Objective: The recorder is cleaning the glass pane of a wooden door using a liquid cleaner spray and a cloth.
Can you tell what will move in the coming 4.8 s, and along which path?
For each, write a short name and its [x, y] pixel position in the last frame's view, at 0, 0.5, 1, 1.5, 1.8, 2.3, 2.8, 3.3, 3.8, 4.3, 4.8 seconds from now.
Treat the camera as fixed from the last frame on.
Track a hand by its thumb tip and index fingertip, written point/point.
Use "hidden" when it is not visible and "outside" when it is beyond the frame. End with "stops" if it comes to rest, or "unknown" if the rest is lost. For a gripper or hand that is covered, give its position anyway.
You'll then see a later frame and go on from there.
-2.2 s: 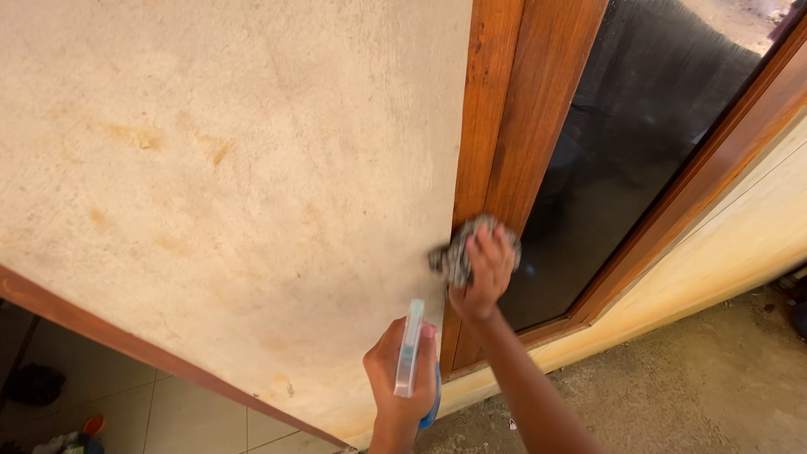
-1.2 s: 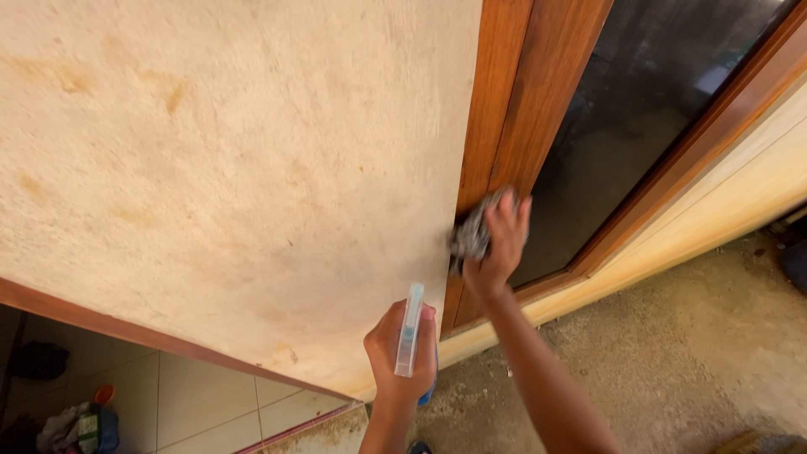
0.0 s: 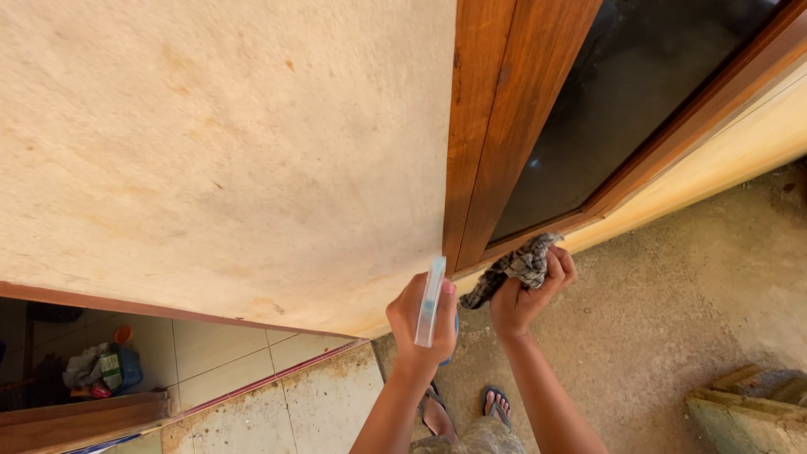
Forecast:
spray bottle of blue glass cleaner: [432, 310] [433, 317] [475, 310] [480, 263] [474, 280] [455, 307] [442, 320] [427, 312] [413, 313] [429, 309] [470, 298]
checkered cloth: [514, 267] [461, 211] [480, 218] [524, 248] [501, 177] [478, 216] [469, 230] [491, 197] [519, 230] [468, 261] [475, 272]
left hand: [445, 284]/[444, 279] [445, 288]/[445, 284] [483, 278]/[479, 273] [483, 230]/[481, 235] [476, 250]/[473, 249] [457, 277]/[454, 271] [447, 287]/[443, 281] [435, 285]/[433, 281] [424, 287]/[427, 285] [436, 286]/[439, 282] [478, 280]/[480, 278]
right hand: [525, 265]/[542, 250] [471, 221]/[464, 195] [489, 227]/[470, 210] [544, 253]/[528, 226] [514, 180]/[514, 155] [496, 219]/[488, 195] [448, 235]/[464, 217] [491, 193]/[513, 184] [531, 223]/[541, 218] [498, 245]/[495, 243] [493, 270]/[472, 264]

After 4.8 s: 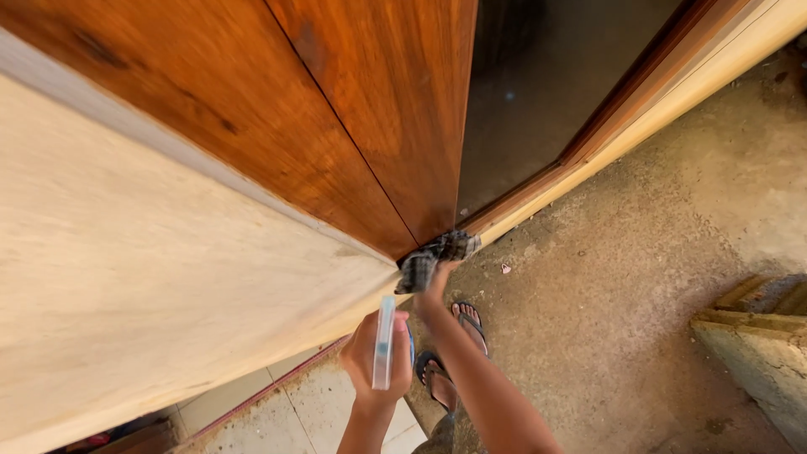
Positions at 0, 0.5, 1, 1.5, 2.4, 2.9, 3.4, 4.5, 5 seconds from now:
spray bottle of blue glass cleaner: [387, 346] [428, 341] [423, 342] [423, 323] [468, 290] [488, 278] [467, 290] [432, 321] [533, 314]
checkered cloth: [434, 259] [520, 287] [456, 255] [449, 256] [512, 200] [550, 254] [504, 187] [510, 207] outside
left hand: [395, 320]/[399, 314] [436, 315]/[436, 318] [423, 320]/[426, 319] [423, 305]/[424, 304] [474, 269]/[475, 267] [495, 255]/[495, 262] [468, 269]/[469, 269] [443, 280]/[447, 278] [592, 218]/[579, 229]
right hand: [451, 255]/[430, 249] [523, 275]/[530, 267] [452, 255]/[464, 242] [453, 251]/[462, 243] [517, 190]/[531, 185] [551, 242]/[556, 236] [514, 178]/[534, 172] [517, 182]/[532, 174] outside

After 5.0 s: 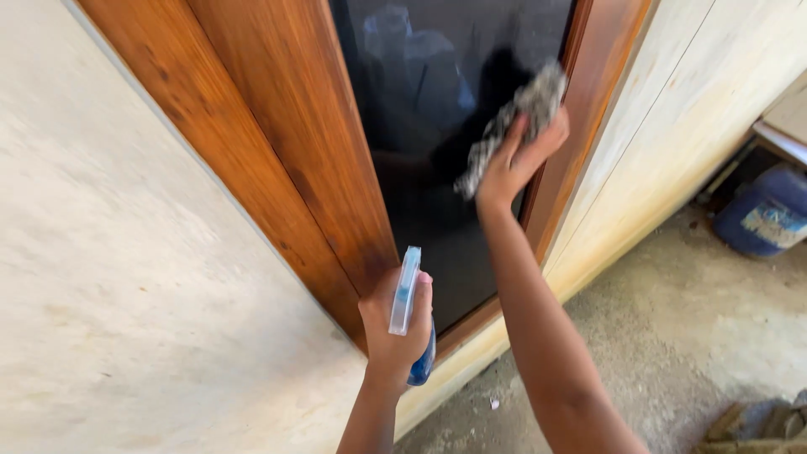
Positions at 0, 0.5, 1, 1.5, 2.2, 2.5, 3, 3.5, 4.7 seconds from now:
spray bottle of blue glass cleaner: [411, 315] [455, 342] outside outside hidden hidden hidden hidden hidden
checkered cloth: [514, 126] outside [466, 150] [473, 122] hidden hidden hidden hidden outside
left hand: [423, 277]/[425, 282] [467, 251]/[471, 254] [463, 329]/[457, 271] [327, 355]/[360, 267] unknown
right hand: [522, 129]/[556, 116] outside [457, 156]/[405, 104] [473, 132]/[402, 40] unknown

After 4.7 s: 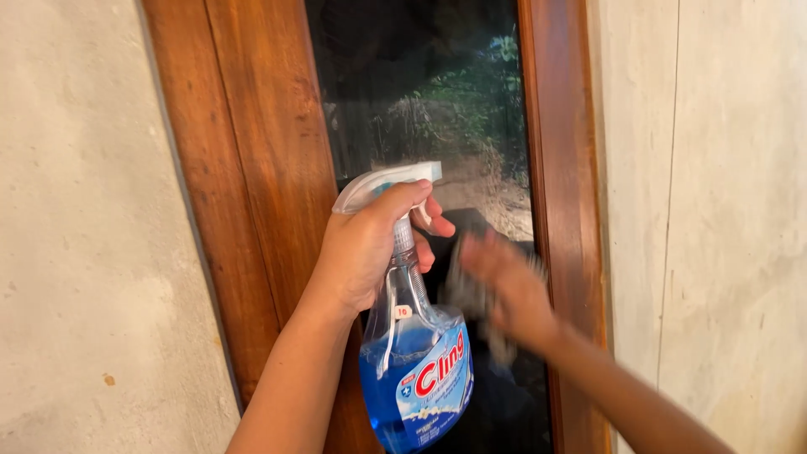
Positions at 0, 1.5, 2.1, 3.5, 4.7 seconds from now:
spray bottle of blue glass cleaner: [410, 315] outside outside [490, 257] [443, 238]
checkered cloth: [489, 293] [432, 397] outside [536, 165] [479, 36]
left hand: [422, 184]/[433, 210] outside outside [496, 153]/[503, 170] [445, 141]/[452, 161]
right hand: [494, 284]/[467, 253] [443, 389]/[426, 353] outside/[478, 415] [547, 154]/[557, 126] [495, 5]/[502, 4]

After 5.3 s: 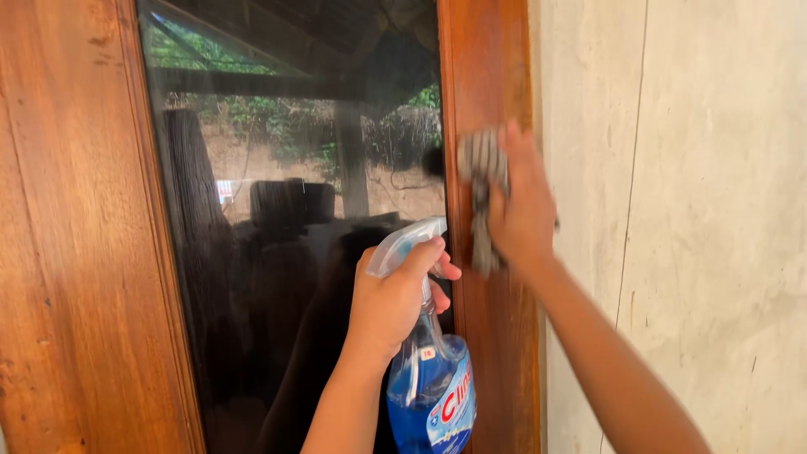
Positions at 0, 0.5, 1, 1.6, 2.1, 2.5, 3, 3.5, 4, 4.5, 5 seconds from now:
spray bottle of blue glass cleaner: [427, 346] [447, 435] outside outside outside outside outside [519, 418] [508, 427] outside outside
checkered cloth: [489, 189] [500, 406] [562, 348] [494, 442] [471, 246] [487, 446] [517, 412] outside [547, 270] [510, 411] [515, 375]
left hand: [438, 241]/[448, 255] [463, 346]/[470, 348] [463, 375]/[470, 381] outside outside outside outside [527, 374]/[525, 387] [516, 380]/[517, 389] [477, 430]/[483, 441] outside
right hand: [502, 185]/[510, 129] [515, 411]/[494, 371] [571, 332]/[575, 299] [511, 430]/[507, 391] [486, 248]/[494, 221] [496, 441]/[499, 402] [524, 419]/[533, 381] outside/[591, 446] [545, 259]/[554, 246] [514, 415]/[526, 385] [513, 383]/[529, 355]

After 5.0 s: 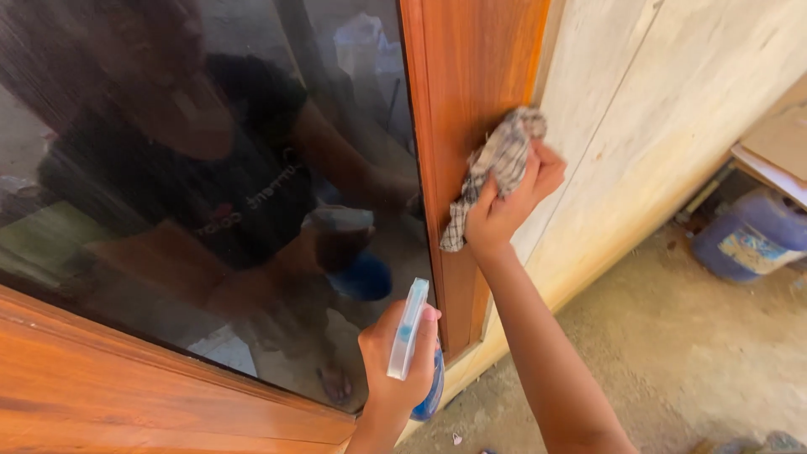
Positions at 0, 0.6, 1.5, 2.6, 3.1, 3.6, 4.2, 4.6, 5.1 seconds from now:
spray bottle of blue glass cleaner: [416, 352] [404, 385] [354, 394] [398, 372] [425, 379] [428, 383] [420, 384] [432, 373] [455, 349]
checkered cloth: [498, 170] [496, 355] [465, 278] [462, 234] [472, 344] [501, 293] [458, 306] [462, 299] [506, 340]
left hand: [430, 309]/[435, 314] [421, 338]/[419, 341] [369, 354]/[373, 356] [409, 344]/[414, 345] [433, 352]/[436, 355] [437, 355]/[440, 360] [426, 363]/[431, 362] [434, 354]/[438, 354] [460, 333]/[461, 336]
right hand: [494, 180]/[521, 142] [510, 340]/[521, 333] [469, 270]/[498, 256] [465, 238]/[480, 215] [479, 334]/[485, 328] [504, 284]/[520, 272] [462, 298]/[477, 290] [464, 298]/[486, 287] [513, 332]/[520, 326]

